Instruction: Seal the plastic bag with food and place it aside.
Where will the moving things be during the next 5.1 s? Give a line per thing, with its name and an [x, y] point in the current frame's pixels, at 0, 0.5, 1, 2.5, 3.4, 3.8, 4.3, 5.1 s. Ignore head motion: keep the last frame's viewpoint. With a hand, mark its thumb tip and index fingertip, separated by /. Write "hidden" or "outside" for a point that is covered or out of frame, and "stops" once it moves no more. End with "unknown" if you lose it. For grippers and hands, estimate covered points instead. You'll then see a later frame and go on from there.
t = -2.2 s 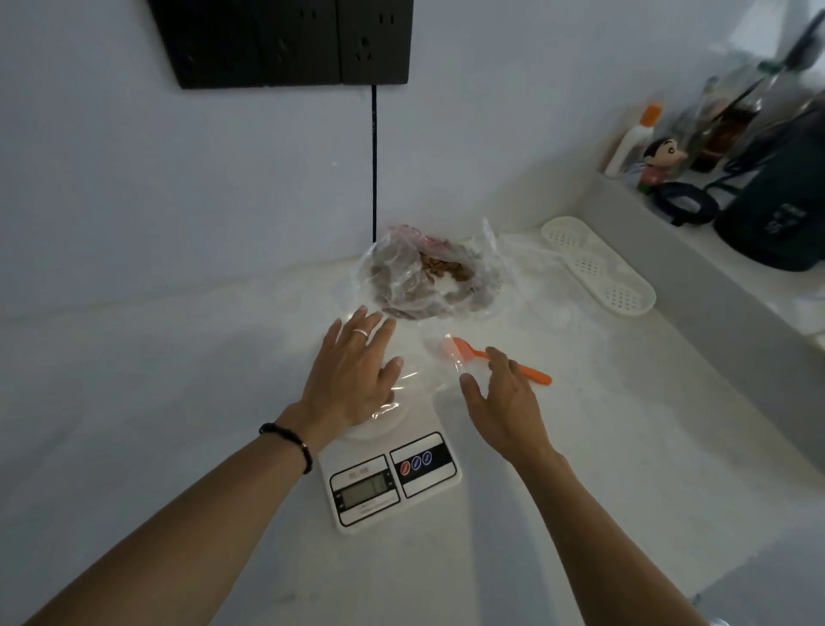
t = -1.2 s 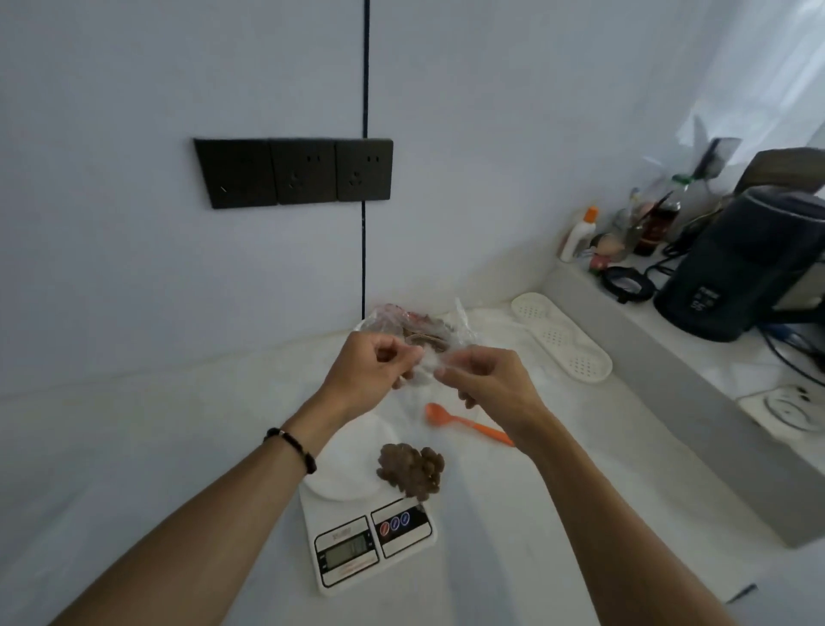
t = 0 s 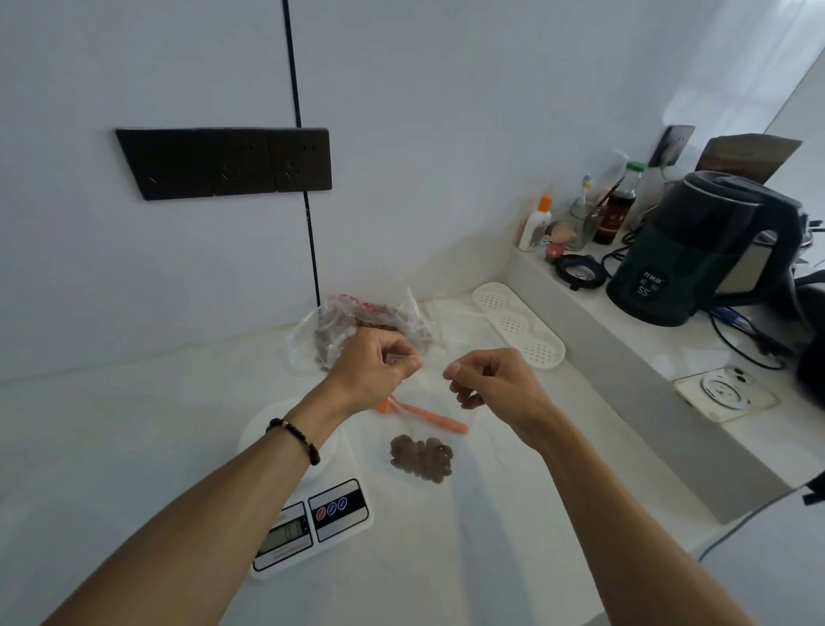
small clear zip bag of kibble: [425, 419] [422, 406] [450, 416] [354, 356] [116, 367] [105, 392] [74, 392] [74, 392]
left hand: [421, 359]/[421, 367] [414, 356]/[415, 365] [433, 358]/[435, 365] [353, 332]/[351, 333] [99, 349]/[96, 330] [86, 421]/[90, 381] [115, 383]/[106, 350] [431, 356]/[432, 331]
right hand: [448, 368]/[445, 380] [451, 358]/[445, 375] [453, 350]/[454, 372] [368, 313]/[372, 333] [169, 351]/[159, 352] [147, 382]/[139, 385] [164, 350]/[180, 337] [471, 339]/[478, 328]

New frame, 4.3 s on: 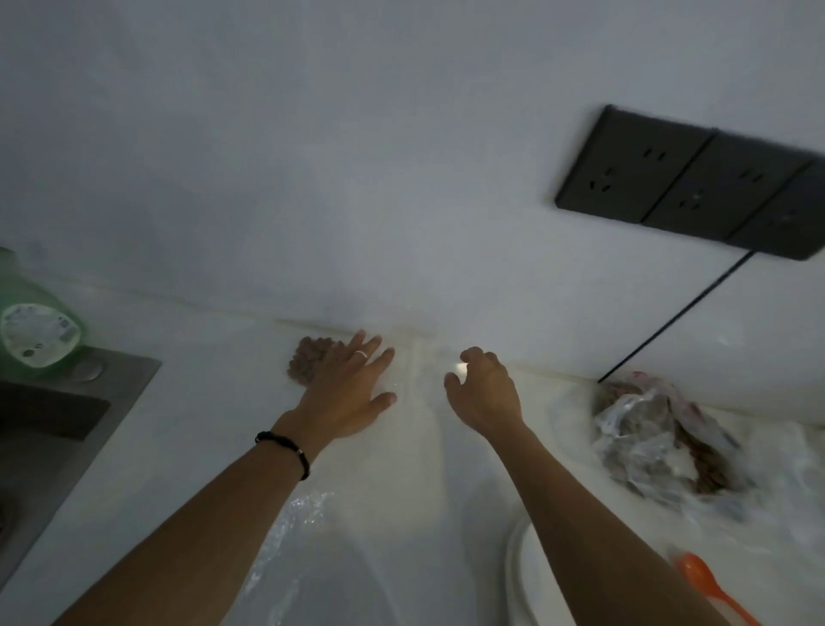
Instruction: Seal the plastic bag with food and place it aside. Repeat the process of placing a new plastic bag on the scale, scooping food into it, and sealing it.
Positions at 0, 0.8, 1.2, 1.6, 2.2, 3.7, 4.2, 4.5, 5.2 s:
small clear zip bag: hidden hidden outside outside [805, 552] [552, 536] stops
left hand: [397, 388]/[393, 340] outside outside/[802, 525] outside [762, 534]/[776, 533] outside outside outside outside/[604, 578]
right hand: [452, 371]/[463, 355] outside outside outside outside outside outside outside outside

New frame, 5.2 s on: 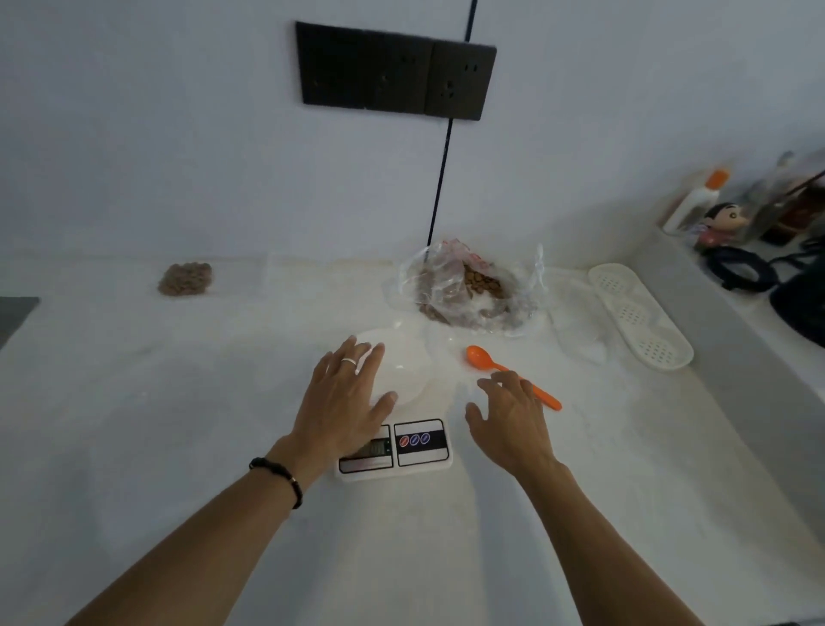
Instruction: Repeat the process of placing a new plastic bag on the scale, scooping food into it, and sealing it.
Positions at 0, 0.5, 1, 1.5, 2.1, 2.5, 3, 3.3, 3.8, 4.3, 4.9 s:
small clear zip bag: [397, 359] [397, 359] [397, 359] [384, 349] [404, 337] [403, 344] [405, 342] [406, 343] [402, 345] [405, 347] [411, 342]
orange plastic spoon: [512, 374] [499, 371] [486, 336] [478, 320] [472, 295] [469, 296] [477, 300] [476, 300] [478, 291] [490, 294] [520, 305]
left hand: [394, 388]/[377, 346] [445, 381]/[432, 316] [449, 382]/[428, 297] [461, 368]/[446, 286] [424, 287]/[424, 299] [426, 286]/[422, 306] [434, 285]/[430, 294] [434, 284]/[432, 294] [456, 326]/[438, 288] [457, 336]/[460, 256] [455, 328]/[458, 273]
right hand: [470, 402]/[479, 378] [508, 377]/[504, 366] [466, 330]/[470, 351] [456, 330]/[453, 329] [447, 311]/[447, 307] [439, 307]/[439, 315] [449, 315]/[449, 306] [453, 311]/[442, 307] [452, 308]/[445, 302] [454, 304]/[444, 302] [515, 315]/[499, 315]

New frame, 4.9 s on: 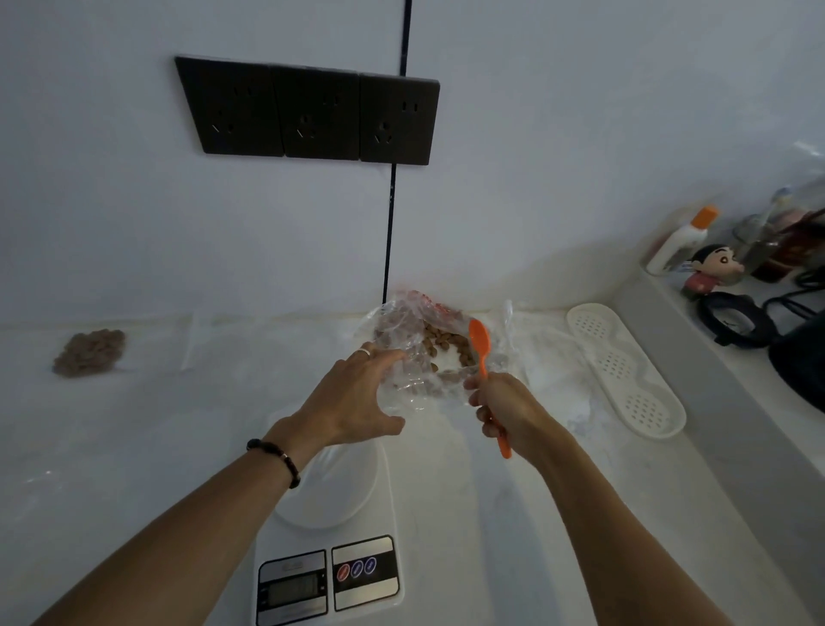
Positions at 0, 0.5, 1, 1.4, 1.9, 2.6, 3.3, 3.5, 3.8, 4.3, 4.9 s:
orange plastic spoon: [487, 381] [471, 361] [474, 333] [458, 350] [473, 354] [469, 371] [447, 349] [452, 356] [469, 339] [465, 360] [476, 350]
left hand: [408, 419]/[412, 346] [417, 406]/[410, 339] [411, 405]/[408, 337] [405, 409]/[401, 341] [414, 400]/[401, 338] [424, 393]/[406, 336] [429, 386]/[400, 323] [433, 383]/[401, 319] [436, 381]/[404, 315] [418, 392]/[393, 331] [423, 382]/[395, 327]
right hand: [481, 394]/[463, 392] [490, 375]/[479, 381] [486, 343]/[481, 342] [470, 359]/[454, 353] [496, 372]/[479, 362] [498, 383]/[478, 377] [478, 345]/[450, 349] [485, 353]/[456, 354] [499, 341]/[477, 340] [479, 363]/[462, 367] [500, 370]/[483, 358]

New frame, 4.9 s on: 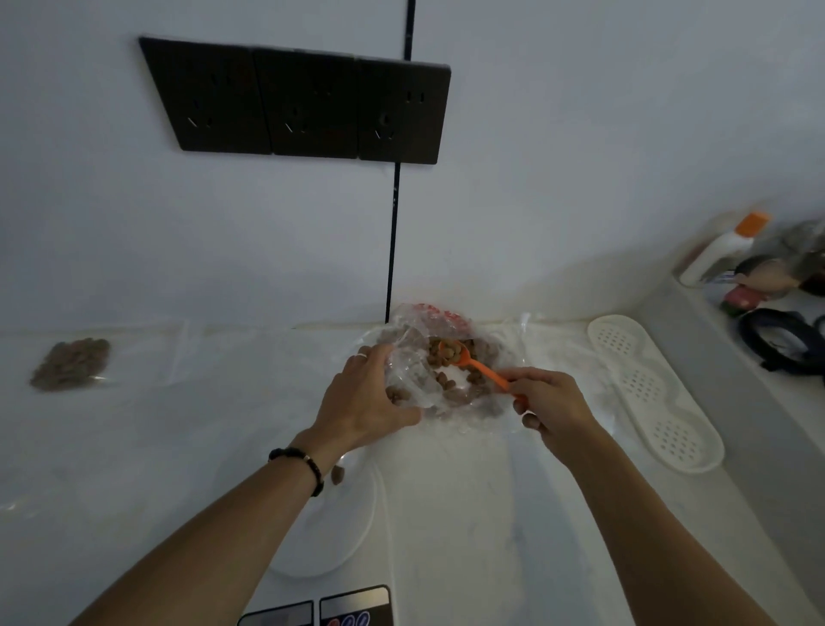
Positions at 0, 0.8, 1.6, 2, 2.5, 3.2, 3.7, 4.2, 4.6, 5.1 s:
small clear zip bag: [361, 444] [344, 457] [355, 452] [361, 439] [360, 444] [373, 450] [368, 451] [370, 447] [374, 443] [363, 447]
orange plastic spoon: [487, 372] [430, 397] [506, 379] [490, 341] [479, 367] [482, 384] [449, 396] [469, 381] [494, 352] [464, 360]
left hand: [427, 408]/[398, 344] [421, 421]/[397, 342] [431, 417]/[400, 344] [429, 413]/[408, 335] [431, 417]/[405, 343] [449, 416]/[407, 338] [440, 417]/[405, 339] [441, 413]/[405, 338] [444, 408]/[405, 338] [430, 417]/[398, 359]
right hand: [515, 395]/[495, 381] [467, 386]/[432, 396] [538, 379]/[509, 375] [503, 344]/[487, 351] [505, 379]/[483, 369] [521, 390]/[496, 383] [491, 388]/[452, 393] [507, 382]/[476, 381] [527, 355]/[505, 351] [483, 362]/[466, 357]

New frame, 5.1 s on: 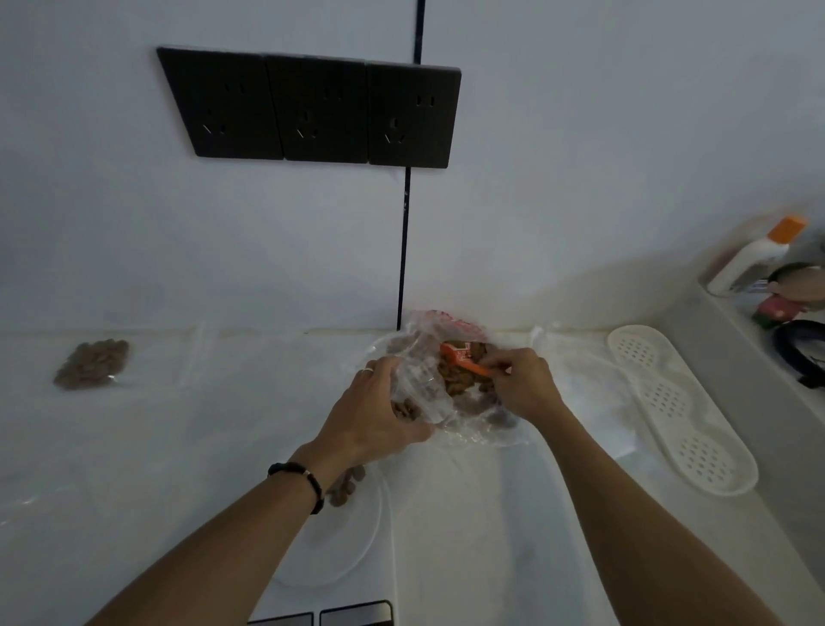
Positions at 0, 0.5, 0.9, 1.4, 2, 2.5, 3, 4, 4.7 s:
small clear zip bag: [369, 454] [374, 455] [381, 453] [375, 447] [382, 448] [377, 453] [317, 447] [328, 511] [284, 553]
orange plastic spoon: [476, 368] [493, 380] [506, 373] [463, 364] [519, 365] [462, 362] [433, 376] [480, 405] [480, 405]
left hand: [439, 426]/[407, 366] [444, 426]/[412, 363] [451, 423]/[415, 354] [442, 406]/[411, 344] [444, 406]/[402, 333] [445, 421]/[396, 330] [317, 376]/[337, 378] [326, 468]/[343, 427] outside/[190, 604]
right hand: [495, 371]/[478, 365] [523, 400]/[505, 389] [539, 394]/[520, 383] [501, 364]/[468, 366] [549, 365]/[527, 364] [434, 371]/[444, 414] [385, 403]/[387, 423] [445, 525]/[476, 495] outside/[385, 610]

